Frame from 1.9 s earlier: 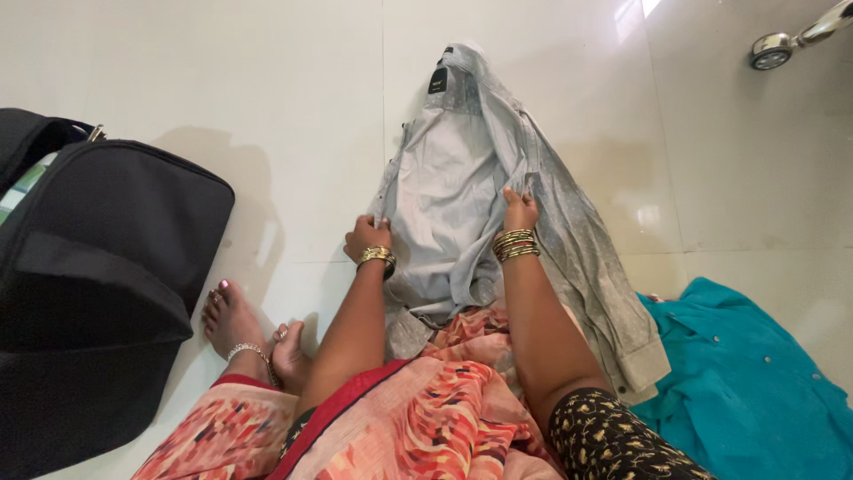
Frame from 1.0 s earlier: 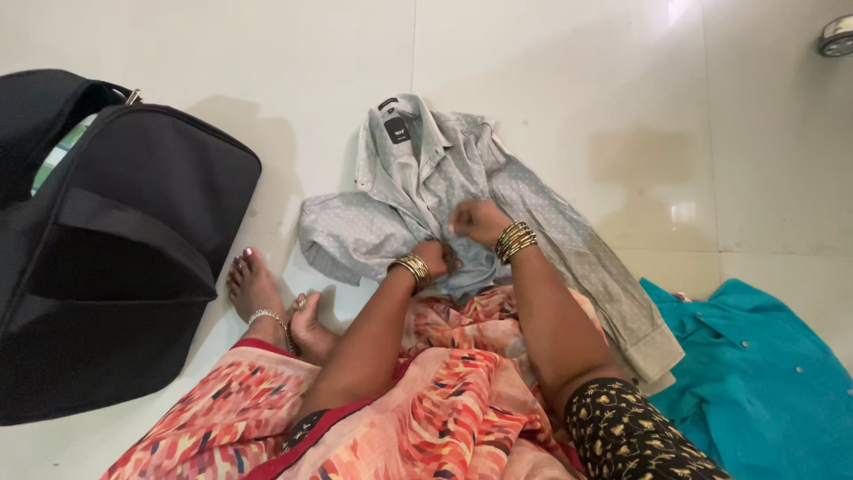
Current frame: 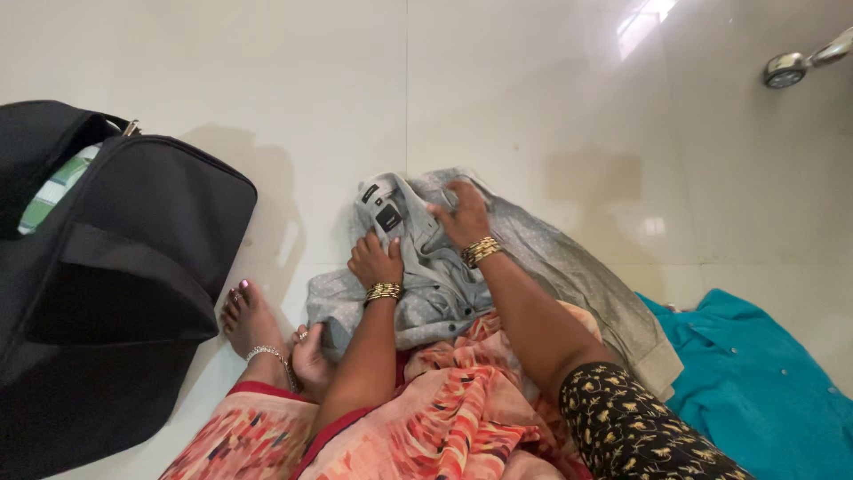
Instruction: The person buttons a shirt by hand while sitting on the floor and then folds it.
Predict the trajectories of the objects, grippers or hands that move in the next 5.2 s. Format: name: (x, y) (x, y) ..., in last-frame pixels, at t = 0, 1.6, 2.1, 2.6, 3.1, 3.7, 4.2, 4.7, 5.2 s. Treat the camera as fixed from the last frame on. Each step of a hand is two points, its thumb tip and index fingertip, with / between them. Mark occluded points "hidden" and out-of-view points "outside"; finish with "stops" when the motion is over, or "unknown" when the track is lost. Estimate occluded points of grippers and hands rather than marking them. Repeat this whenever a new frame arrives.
grey patterned button-up shirt: (429, 264) (465, 167) (501, 115) (451, 146) (435, 181) (439, 188) (432, 198) (438, 196) (417, 203)
left hand: (397, 244)/(373, 238) (276, 49)/(242, 51) (271, 23)/(167, 8) (437, 108)/(401, 43) (418, 272)/(399, 245) (332, 258)/(316, 252) (330, 249)/(320, 248) (324, 246)/(315, 248) (388, 259)/(379, 256)

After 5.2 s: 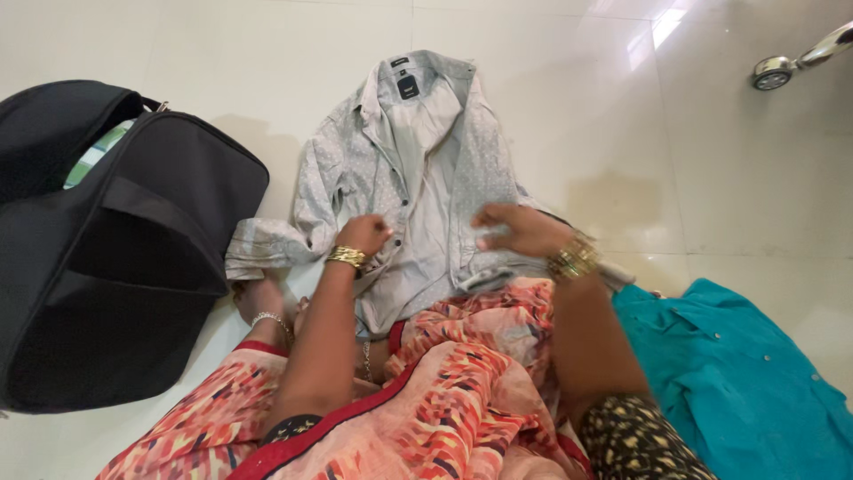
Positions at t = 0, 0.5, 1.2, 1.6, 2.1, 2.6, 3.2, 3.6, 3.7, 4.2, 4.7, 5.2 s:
grey patterned button-up shirt: (420, 187) (416, 179) (433, 175) (440, 176) (427, 175) (432, 178) (424, 189) (421, 194) (419, 194) (426, 199) (428, 200) (428, 212)
left hand: (391, 241)/(383, 238) (414, 246)/(396, 213) (416, 241)/(396, 211) (416, 239)/(396, 209) (411, 199)/(398, 192) (400, 193)/(396, 193) (407, 201)/(402, 200) (405, 184)/(394, 184) (404, 187)/(395, 187) (413, 206)/(407, 197) (411, 198)/(408, 197) (418, 188)/(418, 190)
right hand: (482, 244)/(478, 225) (433, 225)/(458, 196) (643, 167)/(660, 155) (505, 165)/(514, 150) (511, 160)/(530, 143) (498, 145)/(502, 138) (438, 206)/(438, 194) (420, 199)/(426, 180) (422, 201)/(425, 180) (414, 191)/(428, 186) (430, 171)/(434, 178) (430, 187)/(431, 180)

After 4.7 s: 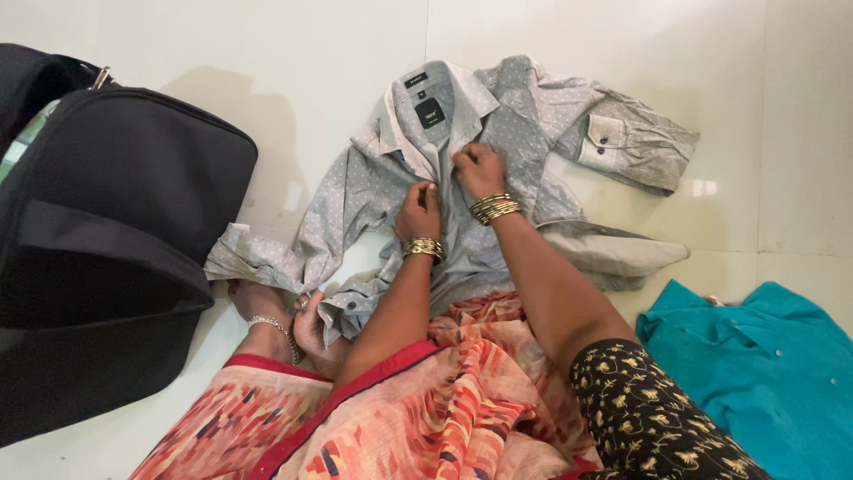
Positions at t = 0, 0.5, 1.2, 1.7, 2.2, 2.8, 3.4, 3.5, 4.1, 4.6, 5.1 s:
left hand: (431, 185)/(428, 183) (440, 176)/(440, 177) (446, 174)/(446, 172) (445, 172)/(444, 171) (445, 171)/(444, 169) (449, 167)/(447, 170) (450, 168)/(434, 143) (450, 168)/(434, 141) (443, 170)/(416, 147) (422, 135)/(401, 116) (435, 180)/(431, 171)
right hand: (454, 153)/(458, 161) (453, 174)/(455, 165) (458, 172)/(465, 151) (457, 176)/(467, 147) (462, 171)/(473, 145) (455, 175)/(472, 142) (455, 176)/(473, 141) (455, 176)/(474, 141) (456, 177)/(473, 143) (474, 161)/(491, 145) (449, 183)/(463, 161)

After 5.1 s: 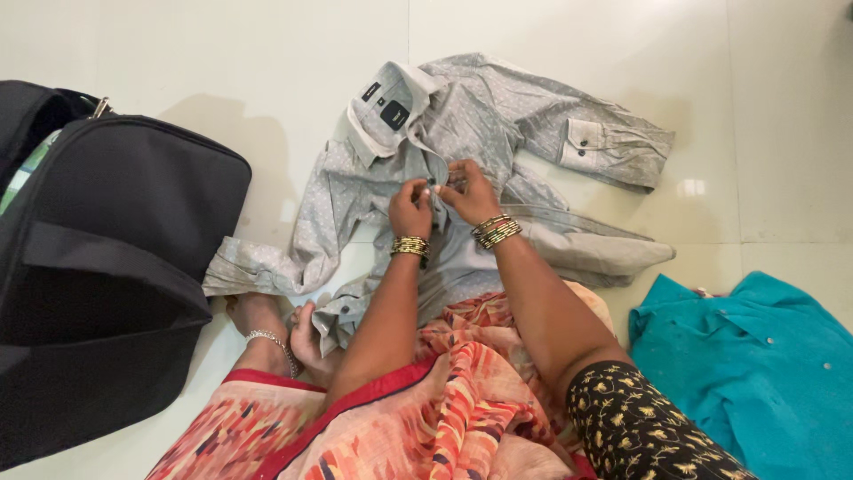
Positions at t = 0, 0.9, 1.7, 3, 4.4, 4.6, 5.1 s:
left hand: (425, 188)/(420, 179) (433, 181)/(426, 181) (433, 179)/(429, 179) (432, 177)/(427, 182) (428, 179)/(399, 155) (430, 182)/(405, 161) (448, 212)/(427, 184)
right hand: (439, 191)/(452, 167) (450, 172)/(452, 170) (447, 180)/(447, 171) (439, 188)/(446, 183) (444, 180)/(444, 177) (447, 181)/(446, 178) (457, 175)/(461, 169)

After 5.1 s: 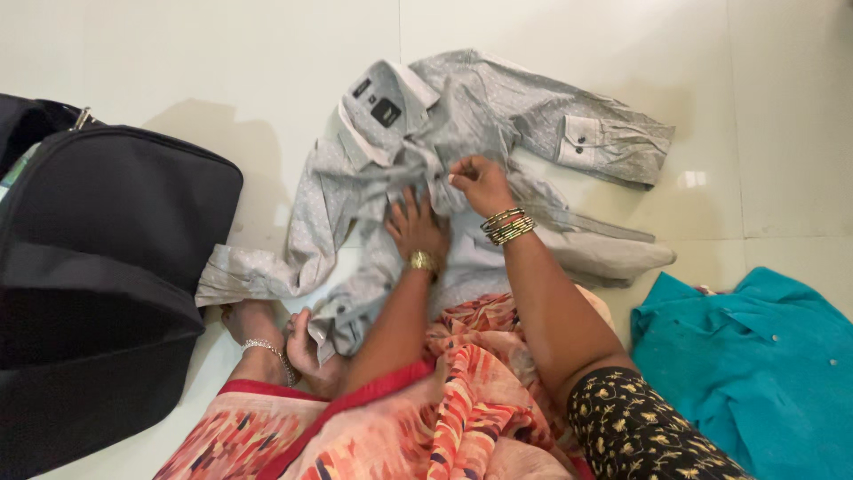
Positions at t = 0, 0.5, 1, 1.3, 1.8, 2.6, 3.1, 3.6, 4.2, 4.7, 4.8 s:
grey patterned button-up shirt: (437, 180) (428, 175) (426, 175) (429, 172) (430, 169) (430, 169) (429, 167) (429, 167) (428, 167) (425, 155) (426, 151)
left hand: (444, 216)/(422, 188) (434, 226)/(409, 197) (418, 211)/(408, 204) (420, 203)/(412, 199) (432, 197)/(430, 193) (431, 194)/(429, 189) (431, 186)/(430, 188) (432, 187)/(419, 178) (428, 190)/(406, 167) (413, 158)/(395, 142) (412, 156)/(396, 138)
right hand: (452, 178)/(456, 172) (448, 209)/(443, 180) (436, 209)/(439, 199) (438, 195)/(441, 188) (444, 193)/(445, 184) (448, 194)/(444, 193) (441, 197)/(444, 191) (440, 195)/(445, 189) (441, 197)/(442, 192) (455, 177)/(458, 169) (454, 179)/(458, 168)

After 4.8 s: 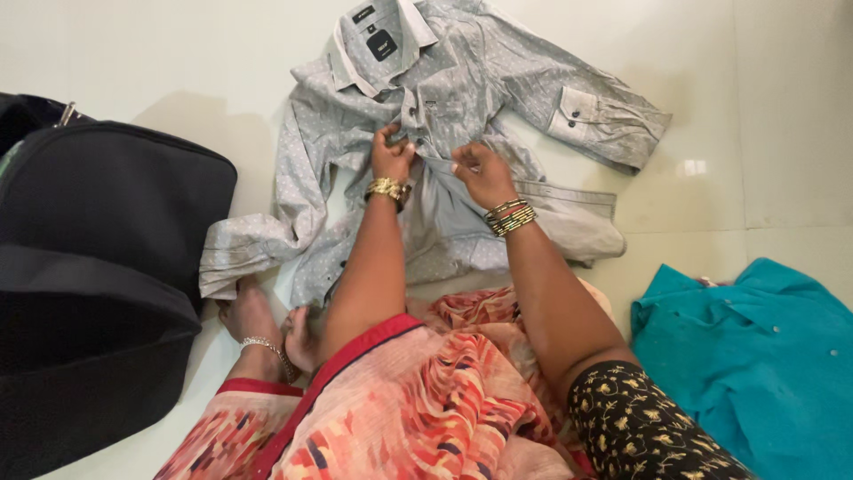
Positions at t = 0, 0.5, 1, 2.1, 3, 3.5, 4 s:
left hand: (413, 148)/(397, 129) (414, 203)/(409, 197) (418, 201)/(410, 201) (437, 181)/(435, 176) (437, 176)/(425, 170) (434, 181)/(414, 165) (410, 167)/(408, 154)
right hand: (455, 168)/(458, 157) (457, 190)/(459, 179) (461, 194)/(466, 189) (452, 179)/(449, 176) (443, 183)/(447, 178) (444, 182)/(446, 177) (458, 172)/(457, 160)

